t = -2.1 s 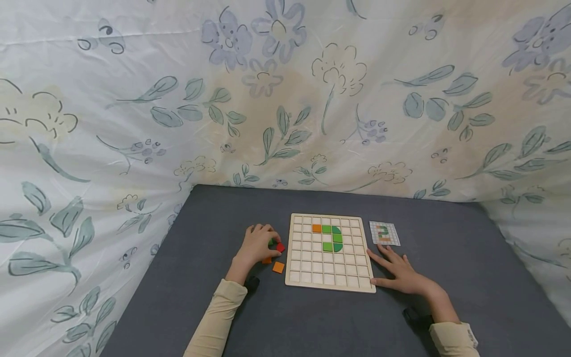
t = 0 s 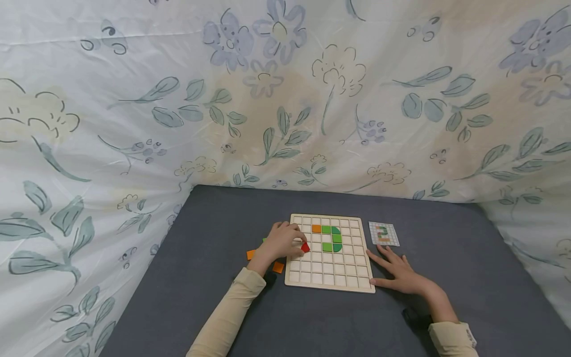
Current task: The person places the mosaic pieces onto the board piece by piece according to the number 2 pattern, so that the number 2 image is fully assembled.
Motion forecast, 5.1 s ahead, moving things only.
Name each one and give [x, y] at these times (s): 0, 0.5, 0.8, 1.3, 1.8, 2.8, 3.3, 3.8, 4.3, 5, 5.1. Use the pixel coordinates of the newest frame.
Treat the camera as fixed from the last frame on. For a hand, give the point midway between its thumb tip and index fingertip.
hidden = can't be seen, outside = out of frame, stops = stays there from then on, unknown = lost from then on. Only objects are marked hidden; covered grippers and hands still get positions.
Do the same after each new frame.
red quarter-circle mosaic piece: [305, 248] [311, 247] [314, 247] stops
left hand: [308, 250] [314, 249] [317, 248] [319, 247] [319, 248] [314, 250] [305, 248] [295, 244] [287, 240] [272, 242] [271, 242]

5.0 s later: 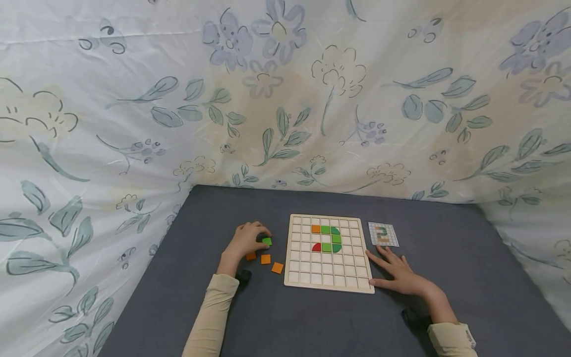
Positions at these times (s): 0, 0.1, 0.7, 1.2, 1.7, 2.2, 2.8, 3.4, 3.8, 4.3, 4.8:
green square mosaic piece: [267, 242] [267, 242] [267, 241] [269, 240] [278, 242] [287, 244] [298, 250] [306, 254] [309, 255] [316, 256] [316, 257]
left hand: [271, 243] [270, 243] [266, 244] [267, 242] [277, 243] [287, 246] [298, 251] [306, 256] [311, 256] [317, 256] [316, 257]

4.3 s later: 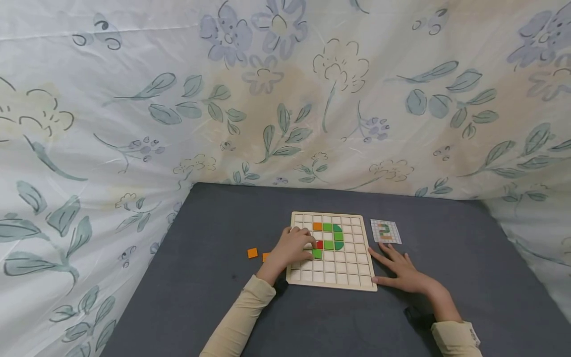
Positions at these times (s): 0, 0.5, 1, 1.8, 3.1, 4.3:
left hand: [319, 255] [318, 255] [318, 255] [316, 255] [288, 251] [266, 252]

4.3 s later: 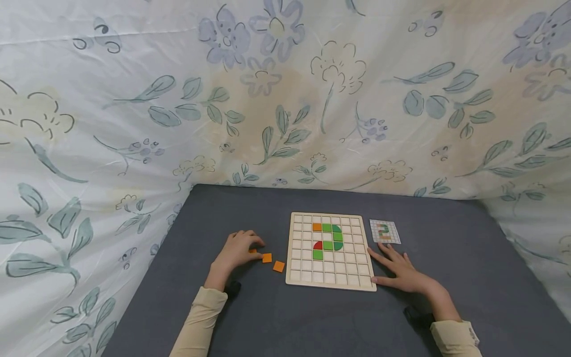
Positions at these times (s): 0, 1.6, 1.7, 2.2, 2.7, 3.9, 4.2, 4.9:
orange square mosaic piece: [253, 251] [253, 251] [254, 250] [261, 247] [270, 250] [291, 254] [296, 255] [308, 260]
left hand: [265, 253] [253, 254] [254, 253] [261, 251] [270, 254] [293, 256] [296, 258] [310, 263]

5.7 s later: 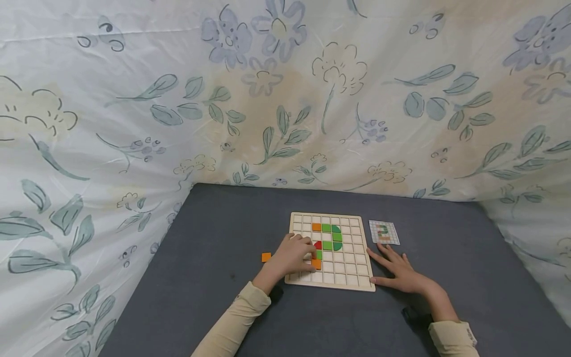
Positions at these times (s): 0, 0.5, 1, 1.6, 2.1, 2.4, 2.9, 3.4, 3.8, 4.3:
left hand: [318, 267] [316, 268] [314, 266] [302, 259] [289, 258] [282, 259] [274, 261] [269, 260] stops

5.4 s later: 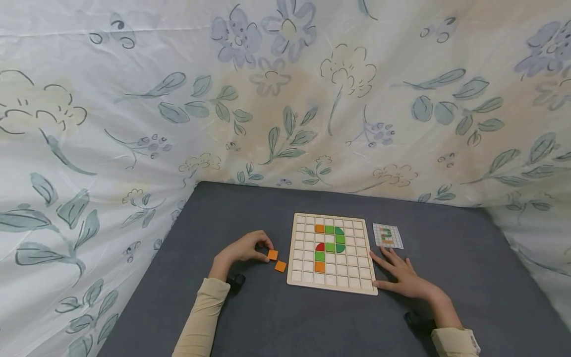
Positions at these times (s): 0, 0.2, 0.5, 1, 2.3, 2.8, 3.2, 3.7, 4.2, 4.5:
orange square mosaic piece: [273, 255] [276, 255] [281, 256] [291, 257] [314, 258] [320, 261] [325, 263] [328, 265] stops
left hand: [272, 257] [276, 257] [281, 258] [291, 259] [315, 261] [321, 264] [326, 267] [330, 269] stops

